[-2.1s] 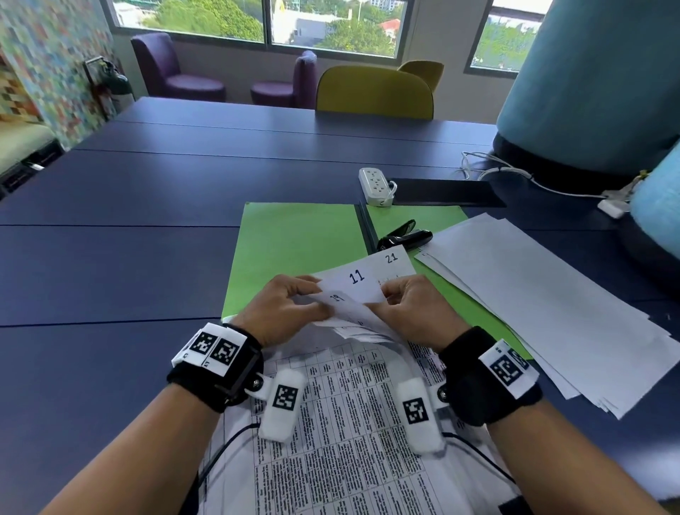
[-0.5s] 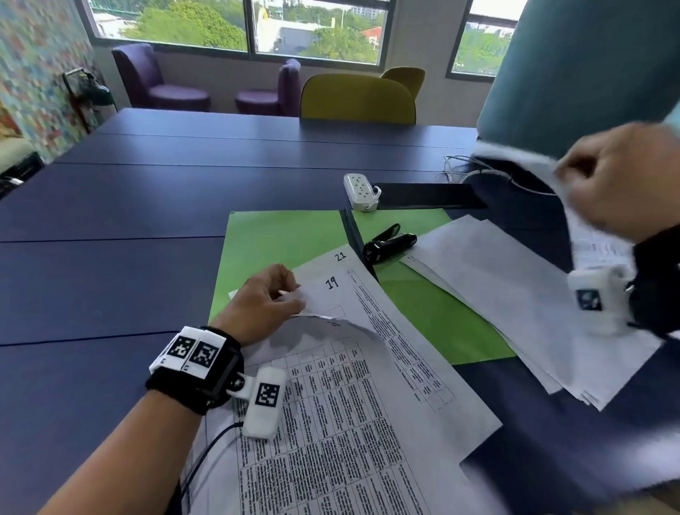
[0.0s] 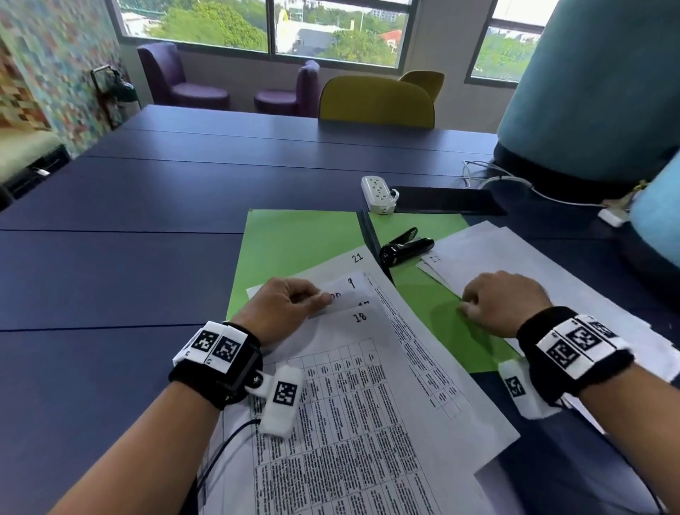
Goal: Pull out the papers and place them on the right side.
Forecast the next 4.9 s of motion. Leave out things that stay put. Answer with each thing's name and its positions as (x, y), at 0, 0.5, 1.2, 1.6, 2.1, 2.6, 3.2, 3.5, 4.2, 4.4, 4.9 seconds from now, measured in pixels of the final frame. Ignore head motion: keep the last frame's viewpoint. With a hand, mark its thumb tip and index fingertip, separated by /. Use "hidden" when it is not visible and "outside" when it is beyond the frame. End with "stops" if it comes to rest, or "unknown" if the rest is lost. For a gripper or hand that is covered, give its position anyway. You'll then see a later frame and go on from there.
stack of numbered printed papers: (345, 404) (341, 409) (339, 413) stops
left hand: (331, 294)/(326, 310) (334, 292)/(329, 303) (335, 294)/(332, 303) (334, 293)/(331, 302) (333, 315)/(331, 299) (330, 328)/(332, 301) (334, 312)/(333, 303) (337, 312)/(333, 305) (338, 288)/(334, 306) (334, 297)/(334, 308) (329, 322)/(333, 303)
right hand: (457, 302)/(466, 305) (373, 327)/(381, 292) (370, 352)/(375, 353) (365, 337)/(371, 330) (364, 339)/(368, 340) (362, 329)/(374, 294) (354, 341)/(354, 341) (350, 341)/(358, 348) (340, 347)/(340, 343) (342, 346)/(341, 341) (345, 343)/(348, 326)

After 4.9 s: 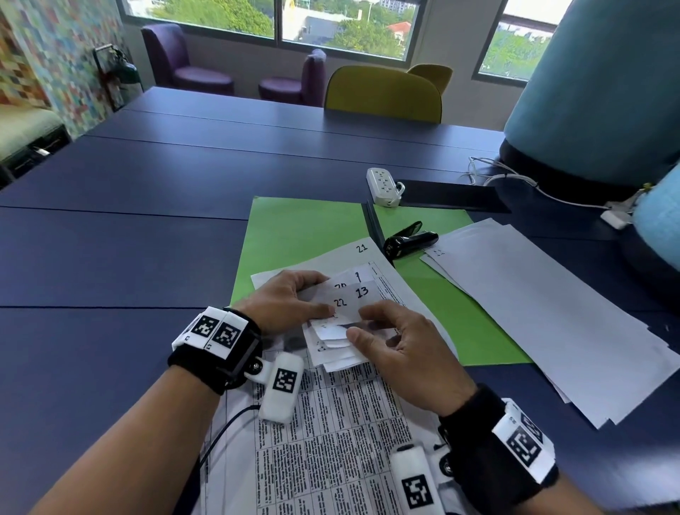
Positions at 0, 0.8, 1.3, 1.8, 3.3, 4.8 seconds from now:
stack of numbered printed papers: (338, 401) (339, 399) (339, 397) (341, 397) (342, 395) (350, 395)
paper sheet numbered 12: hidden (339, 303) (344, 295) (349, 301) (348, 299) (531, 211)
left hand: (333, 310)/(337, 292) (326, 313)/(325, 279) (341, 304)/(338, 307) (334, 301)/(334, 307) (336, 307)/(330, 311) (321, 303)/(330, 301)
right hand: (350, 330)/(353, 314) (347, 308)/(349, 304) (354, 295)/(354, 312) (360, 307)/(358, 279) (358, 301)/(355, 300) (538, 210)/(548, 222)

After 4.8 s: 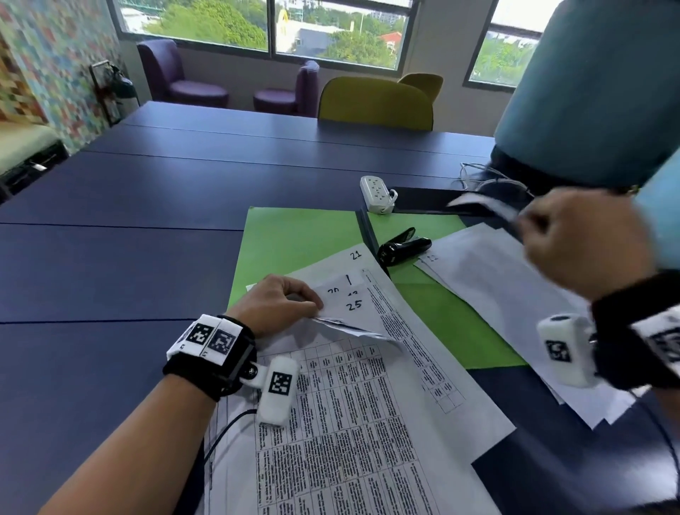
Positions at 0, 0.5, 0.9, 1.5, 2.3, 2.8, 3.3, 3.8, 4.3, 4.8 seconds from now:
stack of numbered printed papers: (345, 401) (337, 403) (335, 402) (335, 402) (336, 402) (329, 412) (346, 403) (346, 402) (337, 397) (338, 399)
paper sheet numbered 12: (510, 218) (535, 315) (535, 315) (535, 315) (535, 315) (535, 315) (535, 315) hidden hidden hidden
paper sheet numbered 13: (354, 296) (354, 296) (354, 296) (349, 311) (378, 333) (436, 339) (549, 224) (538, 319) stops
left hand: (315, 311)/(323, 309) (320, 314)/(333, 299) (331, 283)/(319, 315) (326, 316)/(328, 312) (325, 315)/(322, 309) (321, 310)/(318, 307) (329, 301)/(318, 308) (327, 301)/(315, 308) (326, 298)/(318, 308) (329, 305)/(322, 308)
right hand: (522, 215)/(532, 227) (405, 291)/(406, 292) (359, 315)/(379, 355) (357, 312)/(359, 305) (397, 318)/(411, 339) (462, 266)/(467, 281) (595, 152)/(597, 173) (467, 293)/(481, 304) (378, 345)/(393, 348) (353, 352)/(368, 322)

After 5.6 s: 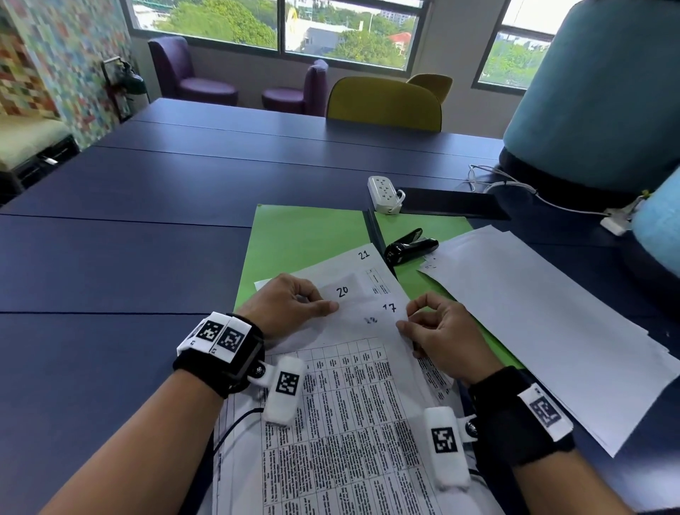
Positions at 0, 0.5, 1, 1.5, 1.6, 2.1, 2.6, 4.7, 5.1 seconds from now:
paper sheet numbered 14: hidden hidden hidden hidden hidden hidden (374, 311) (490, 216) (542, 319)
left hand: (346, 304)/(325, 315) (336, 326)/(341, 309) (345, 311)/(342, 315) (341, 326)/(347, 299) (341, 326)/(347, 299) (338, 326)/(345, 301) (344, 289)/(342, 314) (334, 312)/(342, 306) (338, 324)/(333, 317)
right hand: (397, 325)/(407, 321) (399, 322)/(406, 324) (386, 336)/(390, 349) (392, 340)/(396, 313) (392, 339)/(397, 307) (393, 335)/(398, 314) (391, 320)/(386, 351) (530, 223)/(530, 232) (444, 305)/(466, 316)

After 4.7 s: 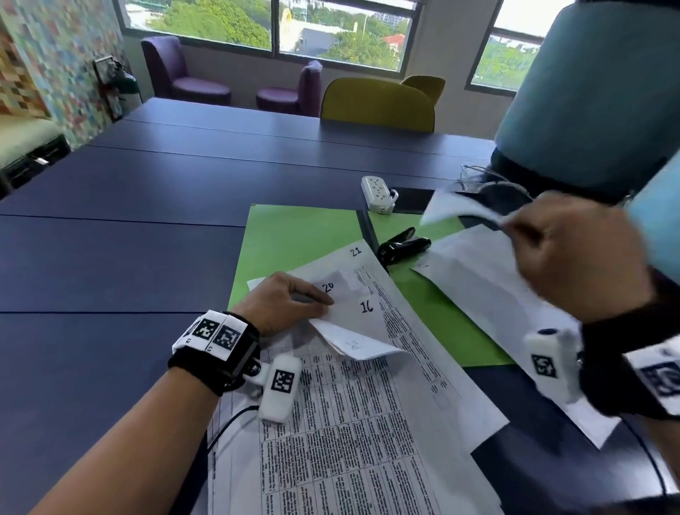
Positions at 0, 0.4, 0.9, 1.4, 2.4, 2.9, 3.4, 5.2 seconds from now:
paper sheet numbered 14: (473, 210) (525, 322) stops
paper sheet numbered 15: hidden hidden hidden hidden (344, 312) (370, 323) (374, 329) (559, 229)
left hand: (327, 310)/(335, 303) (332, 322)/(327, 315) (337, 299)/(333, 316) (334, 318)/(336, 300) (330, 318)/(334, 307) (333, 316)/(321, 323) (334, 319)/(327, 297) (331, 308)/(325, 320)
right hand: (517, 220)/(517, 229) (436, 302)/(458, 313) (365, 342)/(357, 336) (366, 339)/(369, 302) (354, 317)/(356, 322) (385, 293)/(395, 307) (390, 298)/(392, 320) (645, 157)/(632, 167)

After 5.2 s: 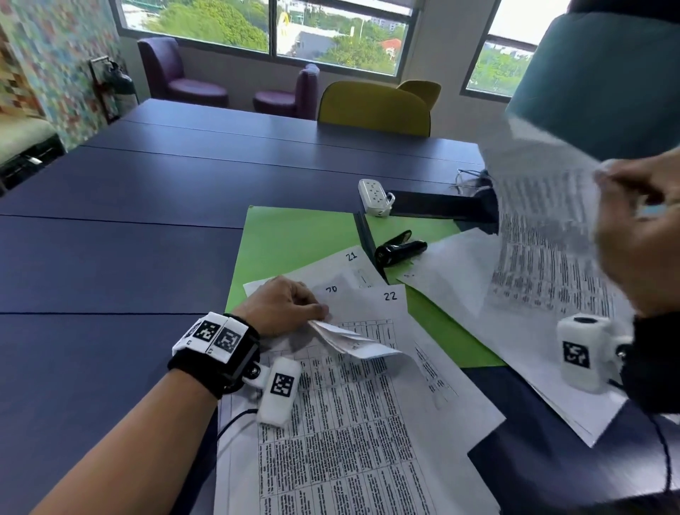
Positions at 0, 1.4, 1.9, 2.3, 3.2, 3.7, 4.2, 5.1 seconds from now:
stack of numbered printed papers: (345, 404) (339, 408) (339, 405) (341, 404) (336, 412) (327, 410) (345, 399) (341, 402)
paper sheet numbered 15: (552, 234) (528, 318) (528, 318) (528, 318) (528, 318) (528, 318) (528, 318) hidden
paper sheet numbered 16: hidden (362, 319) (359, 319) (362, 319) (403, 351) (438, 343) (549, 214) (523, 314)
left hand: (328, 310)/(323, 322) (334, 323)/(328, 316) (339, 322)/(331, 320) (337, 315)/(330, 321) (325, 317)/(321, 297) (326, 317)/(318, 316) stops
right hand: (634, 165)/(621, 174) (373, 327)/(378, 322) (367, 332)/(374, 336) (373, 319)/(390, 335) (427, 332)/(439, 350) (480, 309)/(500, 326) (600, 173)/(602, 191) (429, 303)/(441, 323)

